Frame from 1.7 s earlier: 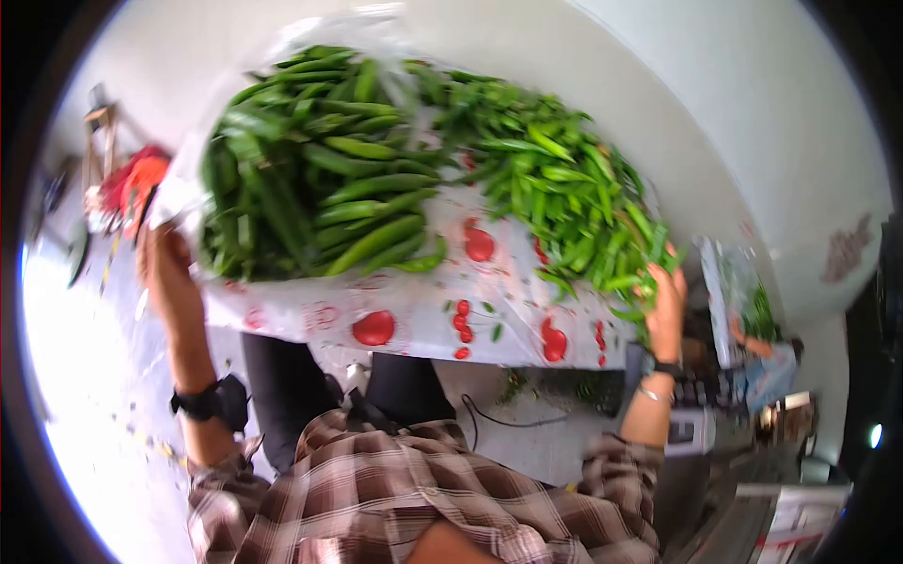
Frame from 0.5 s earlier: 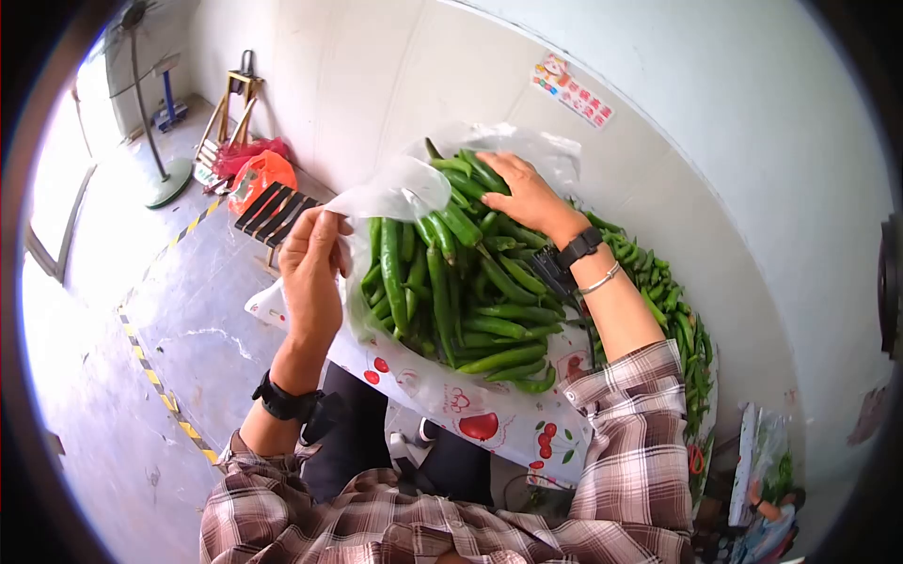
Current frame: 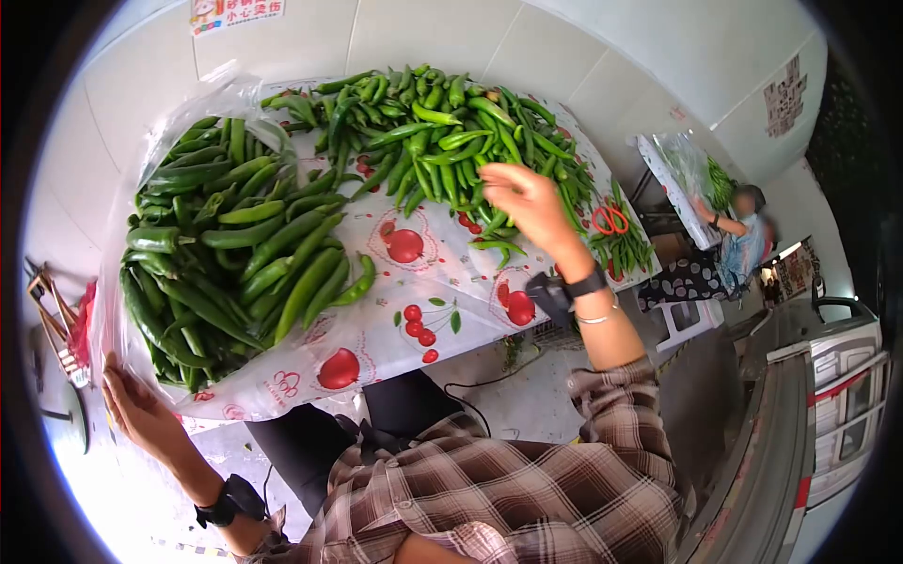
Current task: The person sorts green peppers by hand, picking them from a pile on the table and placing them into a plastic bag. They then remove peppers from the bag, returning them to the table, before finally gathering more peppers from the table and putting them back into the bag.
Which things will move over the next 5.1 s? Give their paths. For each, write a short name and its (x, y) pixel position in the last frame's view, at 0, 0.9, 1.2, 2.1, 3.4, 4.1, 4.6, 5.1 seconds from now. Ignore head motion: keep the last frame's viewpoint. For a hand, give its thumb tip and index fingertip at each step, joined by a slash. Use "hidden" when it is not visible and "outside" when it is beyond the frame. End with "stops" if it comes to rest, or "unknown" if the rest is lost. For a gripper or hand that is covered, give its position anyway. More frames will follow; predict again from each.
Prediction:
clear plastic bag of green peppers: (226, 247) (226, 247) (226, 247) (226, 247) (213, 250) (184, 284) (192, 278) (192, 266)
handful of long green peppers: (562, 197) (558, 197) (557, 201) (557, 226) (553, 200) (165, 197) (134, 221) (136, 217)
left hand: (104, 372)/(106, 349) (112, 373)/(114, 349) (113, 381)/(114, 357) (116, 381)/(116, 357) (115, 373)/(119, 353) (82, 381)/(88, 358) (95, 366)/(106, 347) (108, 375)/(115, 362)
right hand: (488, 193)/(485, 171) (535, 221)/(564, 205) (541, 227)/(551, 223) (545, 236)/(546, 232) (553, 241)/(556, 204) (234, 194)/(187, 139) (175, 233)/(133, 185) (261, 139)/(255, 123)

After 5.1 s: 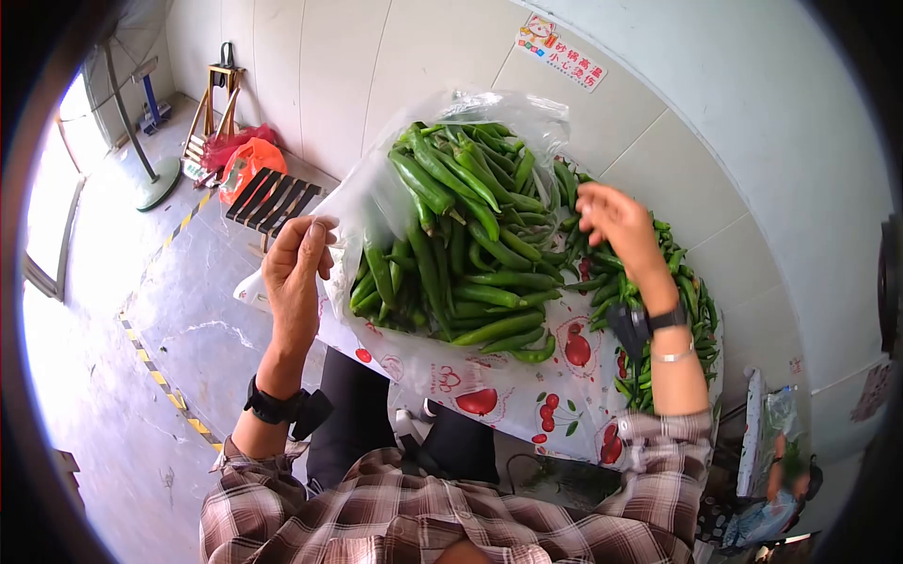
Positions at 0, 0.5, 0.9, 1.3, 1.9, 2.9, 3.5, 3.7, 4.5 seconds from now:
clear plastic bag of green peppers: (449, 233) (461, 236) (473, 233) (469, 225) (478, 232) (481, 251) (466, 250) stops
left hand: (316, 227)/(329, 225) (346, 231)/(350, 210) (460, 402)/(480, 357) (451, 377)/(464, 367) (474, 357)/(497, 345) (485, 400)/(510, 387) (480, 397)/(498, 384) stops
right hand: (585, 211)/(579, 191) (527, 404)/(514, 363) (571, 256)/(570, 260) (547, 208)/(553, 228) (585, 200)/(589, 220) (565, 282)/(563, 264) (559, 294)/(562, 268) (561, 297)/(559, 268) (550, 343)/(547, 307)

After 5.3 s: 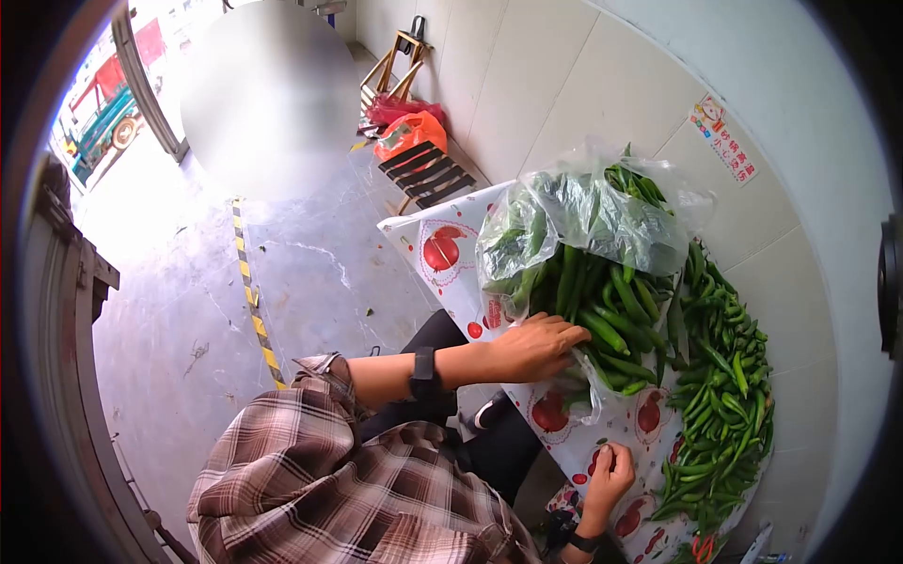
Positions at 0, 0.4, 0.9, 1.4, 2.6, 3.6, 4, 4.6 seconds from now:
left hand: (567, 361)/(587, 337) (569, 357)/(595, 335) (544, 349)/(570, 332) (546, 348)/(568, 334) (543, 347)/(565, 335) (545, 351)/(564, 338) (545, 351)/(561, 341) (586, 312)/(591, 319)
right hand: (607, 449)/(608, 449) (607, 450)/(609, 447) (611, 447)/(614, 446) (611, 448)/(616, 447) (609, 447)/(615, 446) (609, 448)/(613, 447) (610, 455)/(612, 450) (694, 221)/(711, 201)

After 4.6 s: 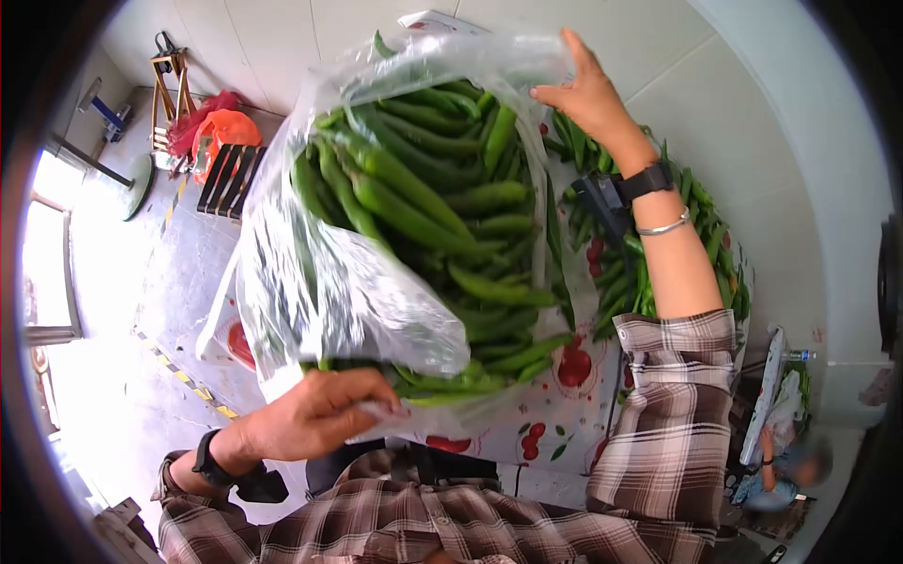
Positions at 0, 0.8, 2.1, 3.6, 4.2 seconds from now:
clear plastic bag of green peppers: (406, 233) (413, 46) (414, 186) (442, 230) (420, 236)

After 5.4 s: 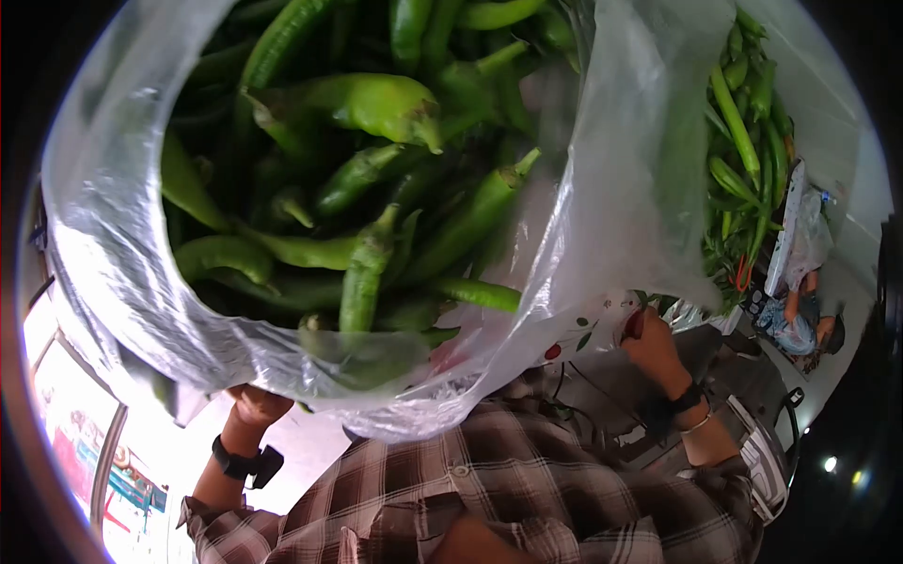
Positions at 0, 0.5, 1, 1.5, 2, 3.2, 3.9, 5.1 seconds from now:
clear plastic bag of green peppers: (353, 190) (303, 216) (284, 331) (286, 355) (302, 362) (327, 385) (317, 389) (331, 348)
left hand: (294, 366)/(275, 360) (263, 373)/(253, 364) (281, 386)/(266, 389) (278, 388)/(265, 392) (275, 381)/(261, 384) (269, 375)/(257, 380) (267, 372)/(254, 377) (273, 382)/(259, 383)

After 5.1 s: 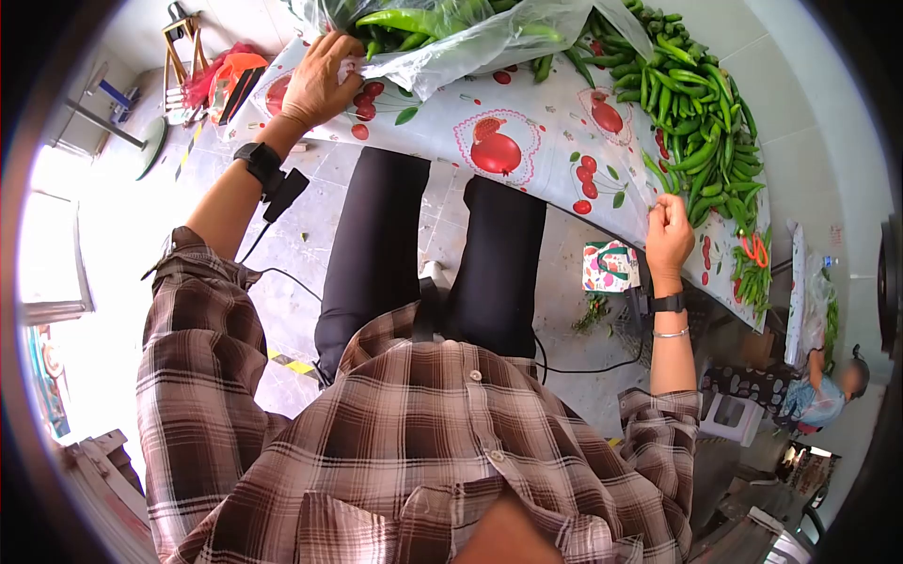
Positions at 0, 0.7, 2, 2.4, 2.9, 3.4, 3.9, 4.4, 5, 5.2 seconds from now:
clear plastic bag of green peppers: (444, 28) (448, 28) (452, 5) outside outside outside outside outside outside outside
small bunch of green peppers: hidden hidden hidden hidden (652, 68) outside (512, 6) (549, 13) stops
left hand: (354, 71)/(358, 50) (354, 68)/(356, 48) (374, 75)/(387, 44) (474, 110)/(490, 80) (461, 119)/(474, 96) (462, 122)/(472, 98) (466, 119)/(476, 95) stops
right hand: (659, 207)/(660, 202) (658, 208)/(660, 202) (681, 175)/(677, 170) (633, 97)/(617, 71) (643, 84)/(635, 71) outside (538, 41)/(520, 31) (685, 61)/(682, 39) (715, 100)/(745, 98) (706, 89)/(736, 91)

